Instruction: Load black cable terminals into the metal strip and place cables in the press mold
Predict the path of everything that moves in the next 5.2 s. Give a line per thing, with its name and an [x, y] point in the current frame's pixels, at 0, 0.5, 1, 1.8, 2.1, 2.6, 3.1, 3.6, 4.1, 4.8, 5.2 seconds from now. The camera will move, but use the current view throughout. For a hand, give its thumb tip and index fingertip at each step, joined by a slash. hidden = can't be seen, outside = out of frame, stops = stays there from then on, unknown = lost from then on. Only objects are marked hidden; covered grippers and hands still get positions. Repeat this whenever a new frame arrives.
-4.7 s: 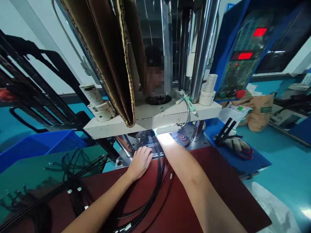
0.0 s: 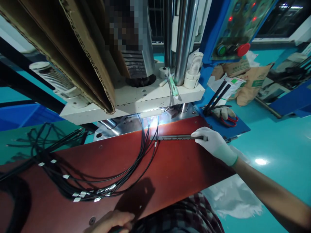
bundle of black cables with white labels: [104, 191] [104, 191] [117, 182] hidden [293, 184] [168, 230] [162, 232] [162, 229] outside outside outside
slotted metal strip: [180, 137] [175, 134] [183, 134] [183, 134] [183, 134] [183, 134] [183, 134] [183, 134] [183, 134] [183, 134] [185, 131]
right hand: [197, 139]/[192, 136] [190, 135]/[188, 129] unknown

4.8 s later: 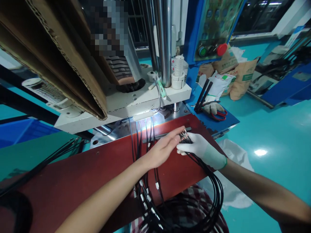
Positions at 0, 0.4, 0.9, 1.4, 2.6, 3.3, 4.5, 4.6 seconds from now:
bundle of black cables with white labels: [163, 223] [163, 225] [164, 227] [153, 224] [155, 228] [155, 226] stops
slotted metal strip: [173, 133] [178, 129] [174, 137] [148, 150] stops
left hand: [177, 135]/[182, 127] [171, 136]/[172, 134] [178, 127]/[181, 136] [150, 137]/[152, 149] [149, 141]/[150, 150] [151, 142]/[150, 151] [153, 145]/[149, 154] [153, 145]/[149, 154]
right hand: [177, 146]/[179, 147] [184, 148]/[184, 151] [180, 169]/[181, 175] [145, 171]/[154, 176] [150, 168]/[160, 171] [150, 163]/[159, 168] [149, 167]/[158, 168] [153, 166]/[162, 168]

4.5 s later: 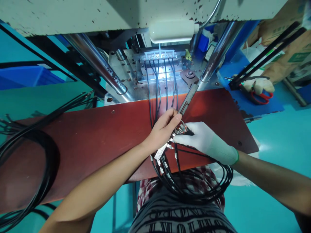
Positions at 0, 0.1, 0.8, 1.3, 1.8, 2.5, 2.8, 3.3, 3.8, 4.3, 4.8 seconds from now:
slotted metal strip: [177, 120] [177, 121] [177, 122] [176, 122] [177, 122] [179, 125] [178, 125] [179, 126] [177, 127] stops
left hand: [183, 114]/[175, 123] [184, 114]/[175, 123] [183, 114]/[177, 124] [182, 114]/[176, 122] [184, 116]/[177, 124] [185, 117]/[178, 126] [185, 117]/[178, 125] [187, 118]/[179, 126] [186, 118]/[180, 127] [189, 119]/[177, 126] [188, 118]/[178, 126]
right hand: [174, 138]/[181, 141] [178, 138]/[185, 141] [180, 131]/[190, 137] [183, 127]/[192, 134] [183, 125]/[191, 132] [192, 122]/[192, 127] [190, 122]/[194, 128] [194, 119]/[193, 124] [197, 115]/[202, 127] [193, 115]/[197, 127] [196, 125]/[197, 123]

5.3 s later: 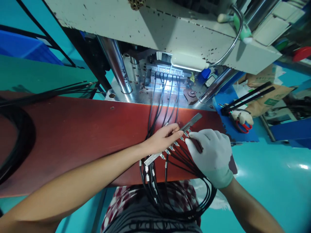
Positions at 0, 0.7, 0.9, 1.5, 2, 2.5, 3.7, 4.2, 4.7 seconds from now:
bundle of black cables with white labels: [165, 208] [163, 209] [163, 210] [164, 213] [153, 199] [151, 195] [143, 138] [163, 142] [37, 145]
slotted metal strip: [173, 138] [173, 139] [174, 138] [173, 142] [192, 122] [192, 121] [187, 120] stops
slotted metal strip: [168, 76] [168, 76] [168, 76] [168, 76] [168, 76] [168, 76] hidden [161, 85] [152, 107]
left hand: [184, 132]/[174, 137] [184, 132]/[175, 137] [184, 131]/[175, 137] [190, 132]/[181, 138] [160, 132]/[157, 136] [160, 130]/[160, 133] [168, 94]/[168, 97] [170, 147]/[160, 154] [67, 87]/[50, 80]
right hand: [189, 139]/[190, 138] [179, 149]/[180, 147] [172, 155]/[174, 153] [197, 130]/[190, 124] [210, 121]/[206, 120] [184, 135]/[186, 134] unknown

